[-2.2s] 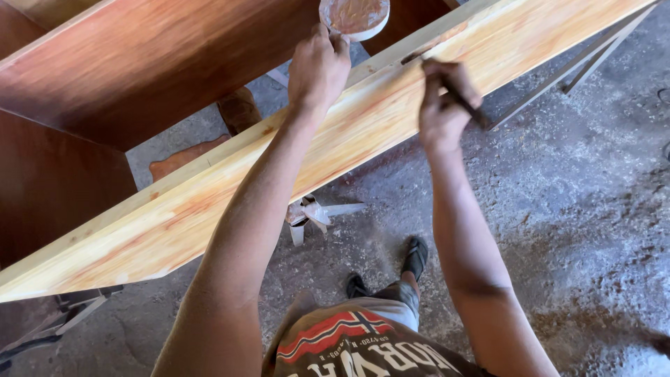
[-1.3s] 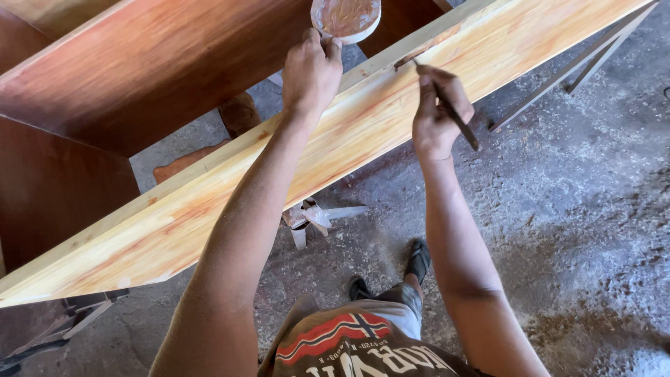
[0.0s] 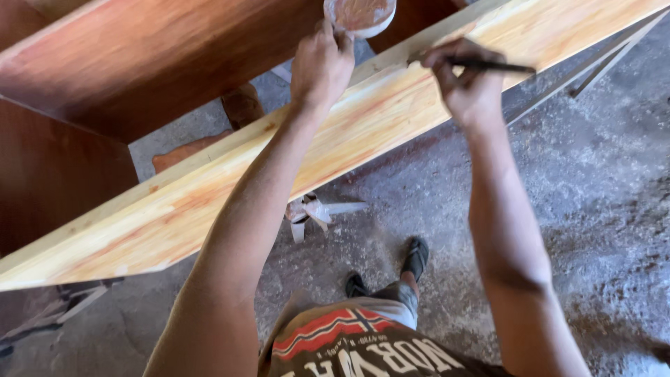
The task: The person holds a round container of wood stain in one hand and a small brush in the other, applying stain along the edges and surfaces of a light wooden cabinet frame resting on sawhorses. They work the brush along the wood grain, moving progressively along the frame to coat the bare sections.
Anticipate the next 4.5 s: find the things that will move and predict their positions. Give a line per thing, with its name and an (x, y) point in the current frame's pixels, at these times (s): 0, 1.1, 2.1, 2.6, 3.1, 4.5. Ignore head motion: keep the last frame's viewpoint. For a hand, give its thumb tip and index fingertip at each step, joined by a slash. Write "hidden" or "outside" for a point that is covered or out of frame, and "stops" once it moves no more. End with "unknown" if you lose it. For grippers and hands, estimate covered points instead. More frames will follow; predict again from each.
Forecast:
flat dark knife-like applicator: (476, 64) (485, 60) (486, 51) (468, 102) (448, 105) (504, 57)
right hand: (444, 54)/(444, 54) (449, 50)/(449, 51) (456, 50)/(455, 49) (436, 75)/(439, 71) (426, 76)/(427, 70) (457, 49)/(457, 50)

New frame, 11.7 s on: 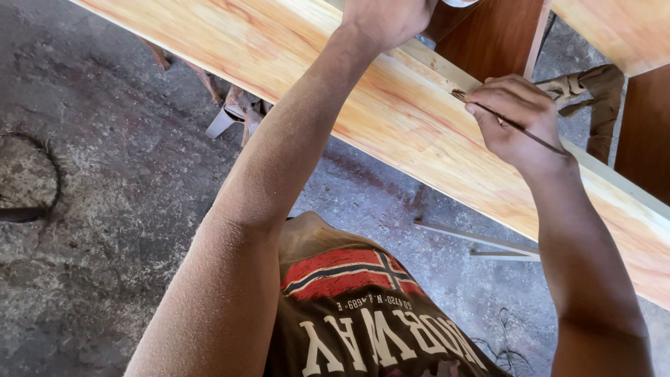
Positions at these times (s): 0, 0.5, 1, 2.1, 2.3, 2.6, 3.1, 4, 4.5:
round white container of reddish-brown stain: hidden hidden hidden (471, 36) (472, 37) (472, 36) (470, 29) (461, 36) (460, 20)
flat dark knife-like applicator: (511, 123) (538, 98) (538, 107) (437, 171) (472, 201) (466, 183) (460, 182) (445, 164) (493, 176)
right hand: (469, 101)/(473, 99) (480, 106)/(478, 103) (484, 100)/(484, 96) (465, 142)/(465, 139) (487, 159)/(481, 155) (457, 141)/(464, 142) (472, 143)/(468, 141) (463, 133)/(464, 134) (470, 143)/(479, 139)

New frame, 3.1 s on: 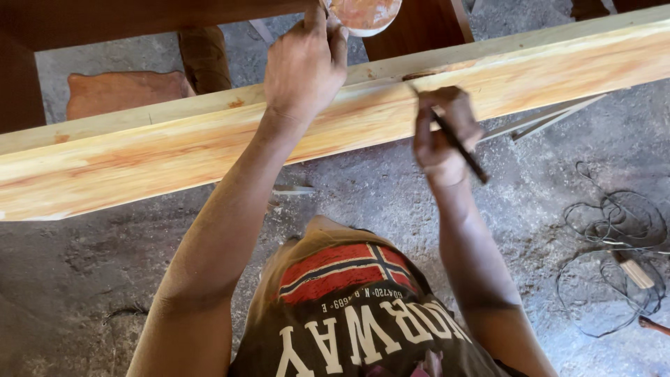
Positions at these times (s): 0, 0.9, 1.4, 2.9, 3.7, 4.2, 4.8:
round white container of reddish-brown stain: (364, 9) (361, 20) (351, 8) (351, 12) (363, 11) outside (367, 2)
flat dark knife-like applicator: (449, 133) (427, 126) (474, 101) (442, 119) (472, 108) (493, 107) (470, 112)
left hand: (338, 30)/(323, 20) (339, 29)/(324, 23) (328, 28)/(311, 29) (328, 23)/(314, 21) (336, 23)/(324, 23) (336, 21)/(318, 20) (341, 22)/(326, 19)
right hand: (436, 94)/(431, 96) (422, 92)/(424, 91) (434, 90)/(440, 80) (419, 92)/(420, 87) (428, 84)/(430, 86) (453, 81)/(455, 78) (431, 90)/(434, 86)

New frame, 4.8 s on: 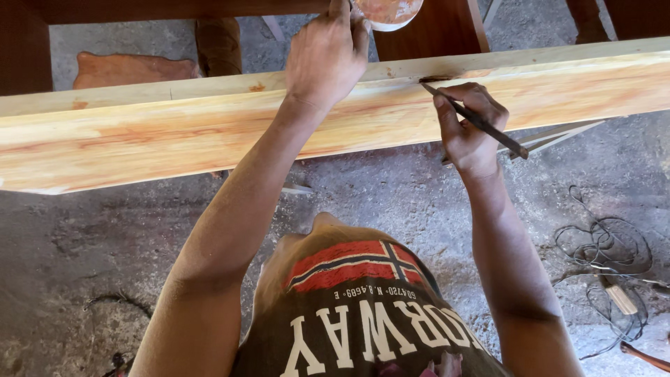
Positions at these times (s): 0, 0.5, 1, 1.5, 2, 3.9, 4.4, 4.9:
round white container of reddish-brown stain: (387, 7) (377, 14) (364, 25) (368, 16) (369, 17) hidden hidden hidden
flat dark knife-like applicator: (475, 120) (476, 141) (439, 118) (483, 119) (458, 156) (413, 82) (388, 76) (413, 73)
left hand: (362, 23)/(347, 19) (353, 25)/(340, 20) (344, 31)/(331, 25) stops
right hand: (440, 96)/(443, 93) (460, 98)/(455, 100) (433, 96)/(432, 99) (437, 96)/(438, 94) (439, 125)/(441, 119) (390, 81)/(380, 82) (372, 86)/(359, 83) (385, 75)/(372, 80)

